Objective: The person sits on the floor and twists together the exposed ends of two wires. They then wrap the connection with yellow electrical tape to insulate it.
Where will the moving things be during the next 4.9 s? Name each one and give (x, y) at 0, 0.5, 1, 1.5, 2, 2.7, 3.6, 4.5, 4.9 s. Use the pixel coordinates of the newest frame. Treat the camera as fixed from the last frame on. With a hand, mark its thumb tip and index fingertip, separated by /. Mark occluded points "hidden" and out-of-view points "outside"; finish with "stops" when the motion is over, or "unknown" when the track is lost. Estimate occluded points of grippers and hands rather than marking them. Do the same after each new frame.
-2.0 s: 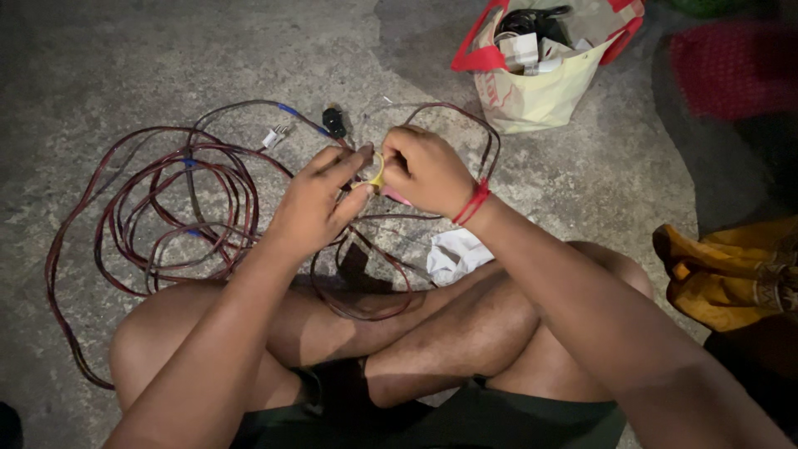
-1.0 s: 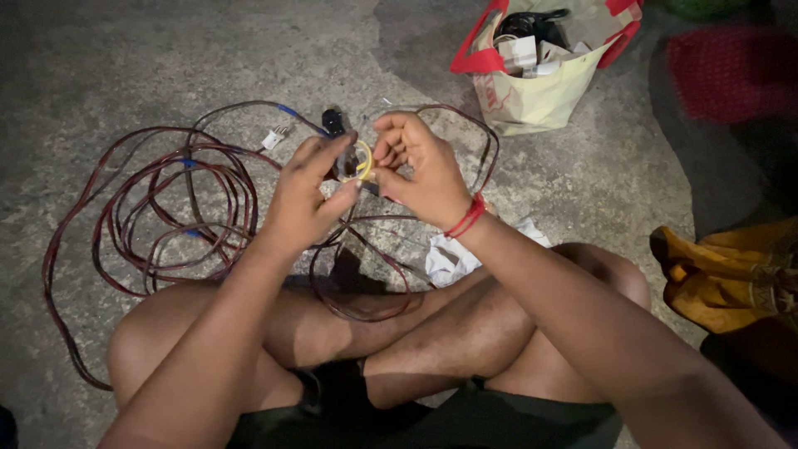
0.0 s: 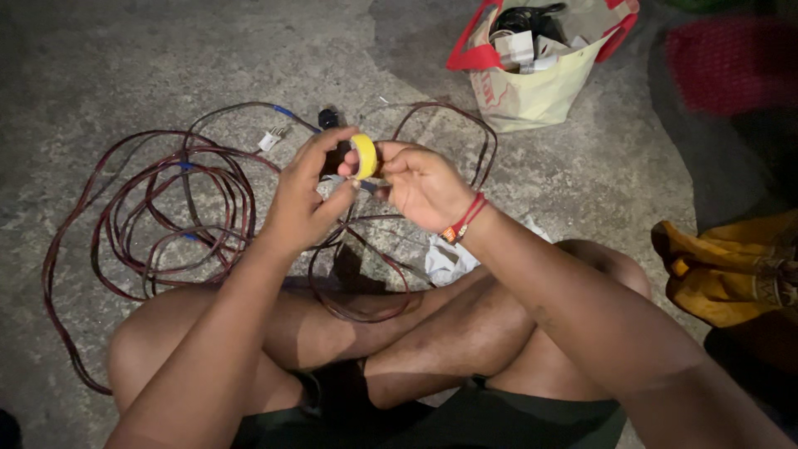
yellow electrical tape roll: (360, 157) (371, 161) (376, 164) (378, 164) (376, 164) (366, 158) (364, 159) (388, 161) (386, 163)
left hand: (348, 185)/(348, 130) (356, 186)/(360, 135) (364, 191)/(366, 138) (364, 193)/(365, 140) (364, 193)/(365, 137) (352, 183)/(351, 128) (363, 191)/(351, 133) (381, 191)/(374, 138) (376, 196)/(370, 140)
right hand: (393, 165)/(355, 158) (391, 162)/(366, 165) (390, 162)/(380, 177) (393, 178)/(379, 177) (393, 163)/(380, 174) (389, 160)/(349, 156) (376, 178)/(353, 180) (386, 179)/(377, 182) (396, 169)/(381, 176)

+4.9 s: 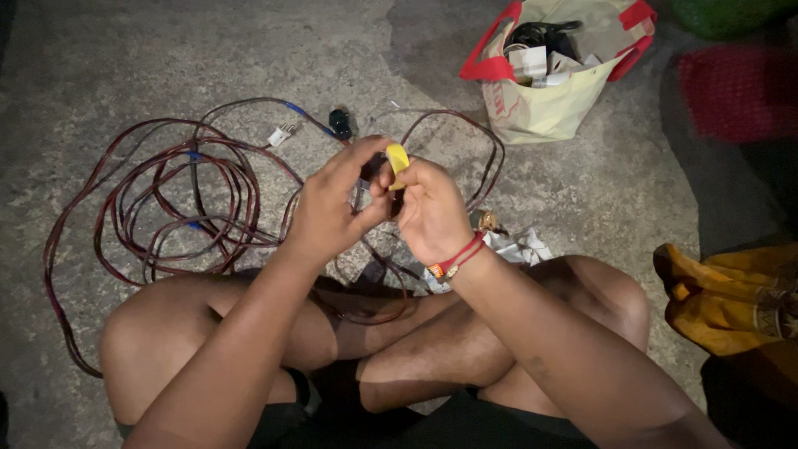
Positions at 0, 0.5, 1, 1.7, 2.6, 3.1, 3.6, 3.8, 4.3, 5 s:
yellow electrical tape roll: (395, 163) (400, 163) (368, 156) (369, 168) (372, 169) (368, 166) (365, 168) (365, 168) (362, 168) (360, 175)
left hand: (383, 196)/(381, 140) (389, 199)/(387, 138) (365, 180)/(361, 124) (369, 191)/(371, 139) (375, 192)/(374, 145) (370, 181)/(363, 136) (370, 189)/(365, 145) (371, 187)/(366, 143) (372, 182)/(360, 150) (369, 185)/(352, 154)
right hand: (405, 170)/(389, 176) (400, 184)/(389, 183) (393, 155)/(391, 138) (390, 167)/(399, 161) (393, 170)/(402, 162) (409, 154)/(406, 142) (391, 163)/(391, 160) (387, 166)/(393, 157) (387, 161)/(393, 153) (386, 167)/(386, 163)

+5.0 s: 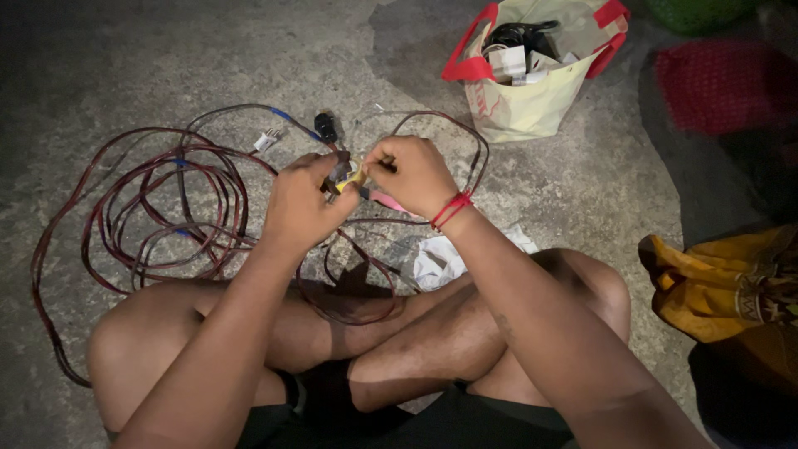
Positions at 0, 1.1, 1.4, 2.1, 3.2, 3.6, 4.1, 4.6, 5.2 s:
yellow electrical tape roll: (344, 178) (336, 172) (336, 166) (341, 171) (345, 168) (341, 167) (330, 179) (328, 177) (320, 174)
left hand: (353, 188)/(336, 158) (350, 176)/(333, 165) (343, 173)/(333, 162) (351, 177)/(343, 161) (355, 172)/(339, 175) (354, 172)/(336, 170) (350, 182)/(337, 193) (344, 186)/(325, 193) (336, 173)/(334, 181)
right hand: (369, 169)/(369, 166) (365, 165)/(371, 158) (380, 153)/(375, 139) (371, 170)/(370, 170) (368, 161)/(368, 164) (374, 166)/(375, 170) (379, 178)/(384, 184) (381, 175)/(385, 175) (389, 168)/(391, 171)

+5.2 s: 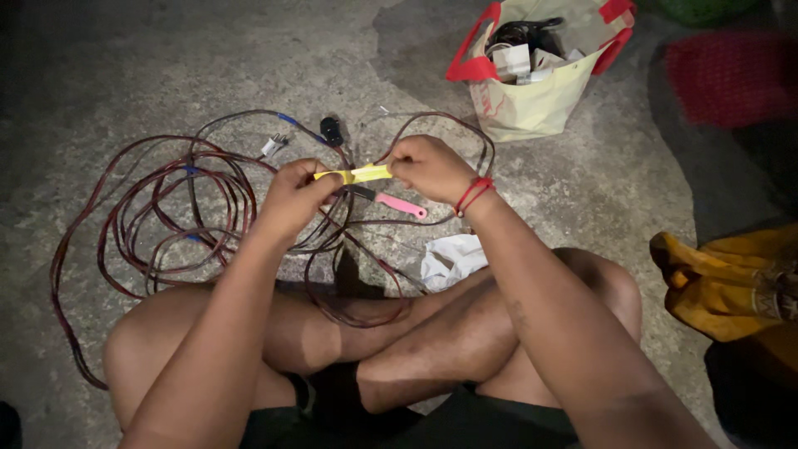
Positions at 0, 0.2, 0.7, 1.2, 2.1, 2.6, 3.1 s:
yellow electrical tape roll: (324, 177) (320, 173) (335, 182) (341, 190) (338, 209) (354, 182) (409, 186)
strip of yellow tape: (370, 173) (364, 171) (378, 183) (372, 188) (383, 217) (424, 123) (437, 104)
left hand: (340, 176)/(338, 184) (334, 177)/(314, 186) (351, 192)/(341, 180) (353, 199)/(347, 185) (353, 203)/(345, 225) (369, 183)/(368, 184) (410, 202)/(410, 186)
right hand: (392, 169)/(394, 172) (386, 168)/(389, 169) (401, 178)/(403, 185) (374, 200)/(374, 186) (366, 212)/(383, 227) (434, 100)/(415, 113) (439, 90)/(429, 93)

